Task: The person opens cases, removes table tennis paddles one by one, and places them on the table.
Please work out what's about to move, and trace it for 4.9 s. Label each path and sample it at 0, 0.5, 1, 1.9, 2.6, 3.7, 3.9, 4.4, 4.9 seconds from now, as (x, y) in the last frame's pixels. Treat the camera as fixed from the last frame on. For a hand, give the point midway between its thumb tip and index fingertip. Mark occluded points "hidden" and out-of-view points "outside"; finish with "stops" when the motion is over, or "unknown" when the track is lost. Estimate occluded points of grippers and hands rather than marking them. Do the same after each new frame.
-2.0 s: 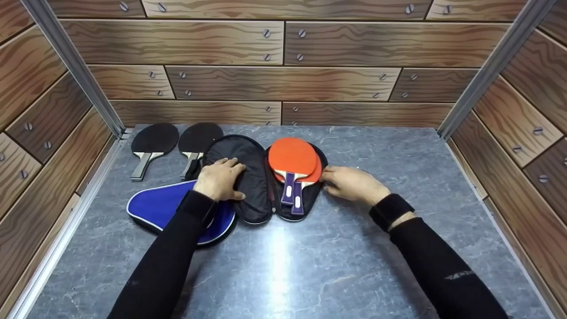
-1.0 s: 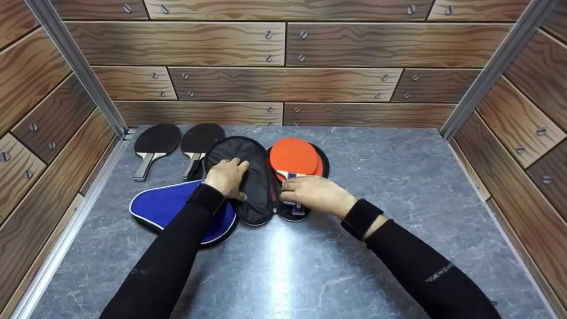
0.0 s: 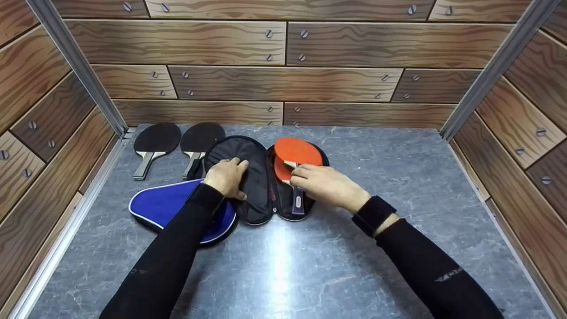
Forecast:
red paddle with purple handle: (299, 156) (300, 152) (306, 148) (336, 131) (366, 128) (402, 133) (407, 133) (414, 137) (421, 142)
right hand: (308, 190) (310, 177) (323, 169) (357, 150) (389, 146) (423, 146) (429, 147) (429, 154) (431, 160)

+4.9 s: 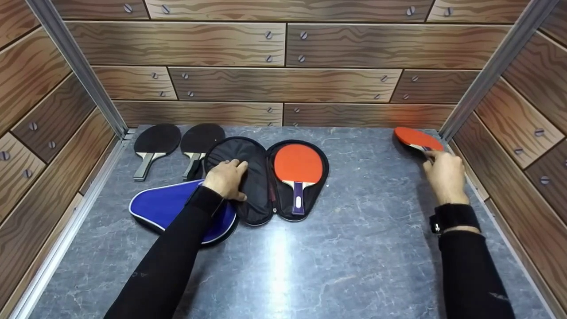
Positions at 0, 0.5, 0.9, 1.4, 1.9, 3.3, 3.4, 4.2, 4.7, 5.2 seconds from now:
right hand: (430, 160) (435, 167) (436, 174) (431, 173) (407, 155) (348, 161) (344, 164) (317, 187) (309, 201) (301, 212)

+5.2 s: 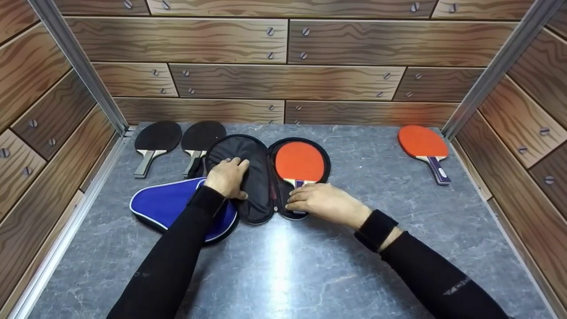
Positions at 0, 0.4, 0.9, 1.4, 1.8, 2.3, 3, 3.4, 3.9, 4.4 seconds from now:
red paddle with purple handle: (299, 168) (300, 169) (299, 168) (301, 164) (301, 161) (304, 153) (304, 145) (315, 135) (340, 127) (359, 128)
right hand: (302, 210) (304, 211) (305, 208) (308, 201) (309, 194) (314, 177) (330, 162) (343, 152) (366, 142) (381, 140)

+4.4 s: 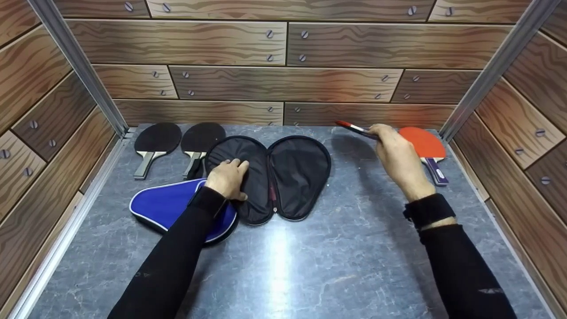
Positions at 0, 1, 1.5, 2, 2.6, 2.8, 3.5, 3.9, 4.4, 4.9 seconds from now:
red paddle with purple handle: (357, 129) (374, 139) (378, 146) stops
left hand: (256, 186) (256, 186) (256, 186) (256, 186) (256, 186) (256, 185) (248, 172) (235, 162) (226, 165) (232, 155)
right hand: (380, 141) (390, 155) (382, 173) (384, 182) (383, 184) (382, 184) (355, 181) (337, 188) (332, 198) (331, 200)

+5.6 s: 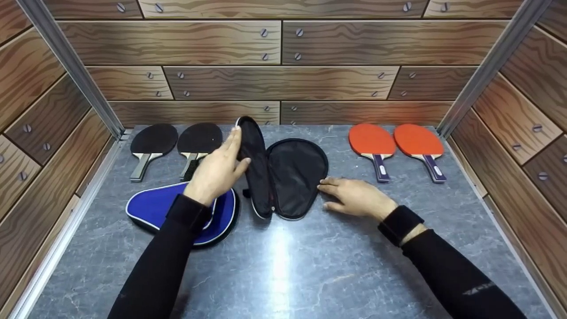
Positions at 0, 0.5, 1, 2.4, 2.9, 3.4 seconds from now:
maroon paddle case with black lining: (278, 173) (288, 174) (291, 172) stops
left hand: (254, 148) (279, 159) (297, 160) (313, 200) (294, 206) (288, 209)
right hand: (329, 199) (329, 200) (330, 200) (352, 186) unknown

